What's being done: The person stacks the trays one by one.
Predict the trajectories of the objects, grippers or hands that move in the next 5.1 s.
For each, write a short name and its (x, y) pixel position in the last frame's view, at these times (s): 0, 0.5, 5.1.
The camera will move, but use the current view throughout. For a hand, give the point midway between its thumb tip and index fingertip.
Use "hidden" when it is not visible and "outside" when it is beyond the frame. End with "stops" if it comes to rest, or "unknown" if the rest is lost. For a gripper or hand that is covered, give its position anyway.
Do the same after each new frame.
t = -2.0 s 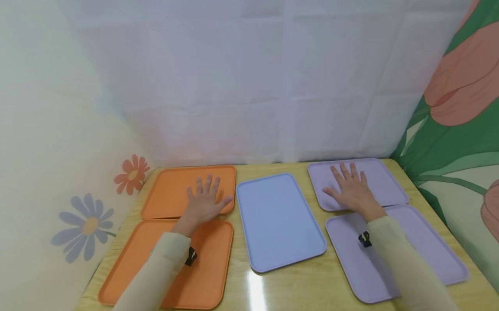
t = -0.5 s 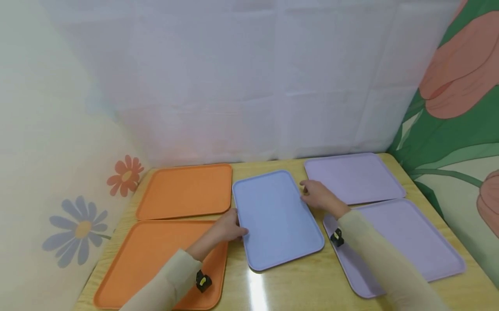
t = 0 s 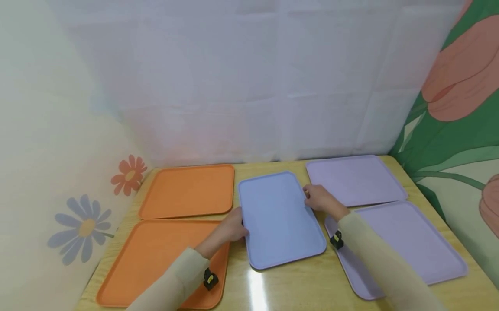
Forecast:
blue tray: (280, 219) (279, 218) (274, 242)
purple tray: (395, 246) (395, 246) (346, 201)
right hand: (289, 194) (293, 199) (373, 197)

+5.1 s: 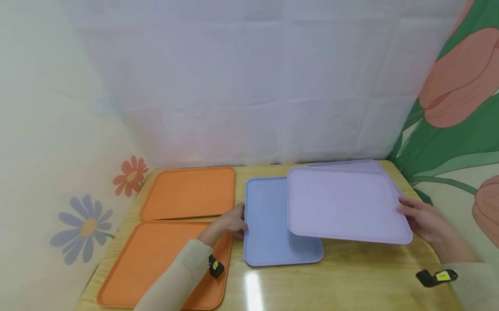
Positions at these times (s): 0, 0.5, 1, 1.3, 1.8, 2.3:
purple tray: (345, 204) (321, 197) (298, 189) (288, 189) (282, 190) (276, 191)
left hand: (231, 216) (232, 213) (242, 203) (237, 198) (235, 197) (227, 195)
right hand: (373, 200) (347, 202) (324, 205) (310, 206) (298, 211) (301, 207)

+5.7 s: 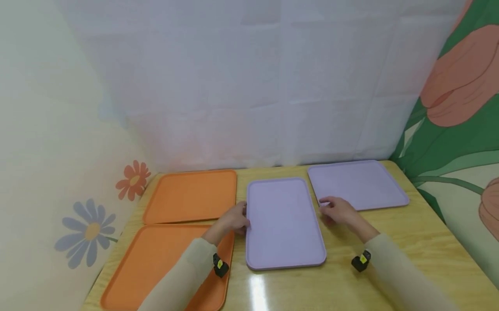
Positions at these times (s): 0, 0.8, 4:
purple tray: (358, 185) (358, 185) (332, 182)
left hand: (232, 214) (232, 214) (239, 200)
right hand: (303, 205) (362, 181) (361, 185)

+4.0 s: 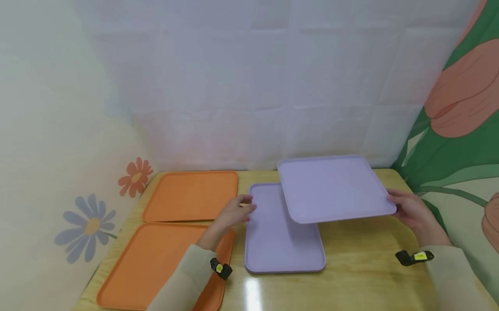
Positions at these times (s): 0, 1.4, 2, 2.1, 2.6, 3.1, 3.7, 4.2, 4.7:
purple tray: (333, 187) (293, 191) (290, 193) (290, 193) (292, 199) (287, 214) (289, 216) (288, 219) (285, 220)
left hand: (239, 201) (236, 203) (234, 207) (234, 207) (225, 201) (234, 200) (238, 208) (239, 211) (237, 214)
right hand: (362, 192) (312, 202) (303, 203) (303, 203) (308, 200) (302, 201) (303, 199) (300, 202) (297, 203)

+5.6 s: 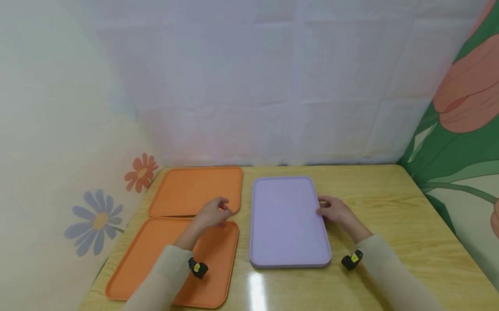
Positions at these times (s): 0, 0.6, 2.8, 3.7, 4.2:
orange tray: (174, 260) (174, 260) (180, 258) (232, 218) (258, 205)
left hand: (215, 205) (166, 206) (126, 224) (166, 208) (192, 207)
right hand: (300, 204) (300, 206) (300, 206) (297, 203) (282, 211)

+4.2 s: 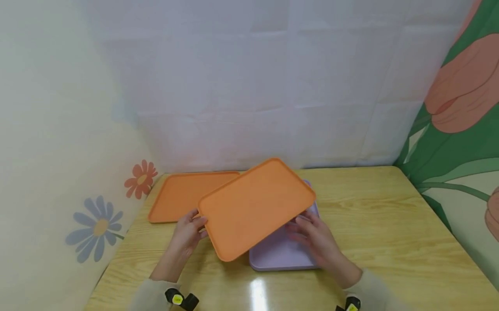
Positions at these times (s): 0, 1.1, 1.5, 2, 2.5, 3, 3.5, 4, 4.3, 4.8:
orange tray: (256, 207) (272, 210) (277, 217) (285, 217) (286, 219) (287, 221) stops
left hand: (191, 211) (212, 205) (226, 208) (234, 212) (236, 214) (237, 216) (238, 218) (220, 206) (196, 197) (165, 192)
right hand: (280, 214) (292, 204) (295, 202) (299, 199) (298, 201) (299, 205) stops

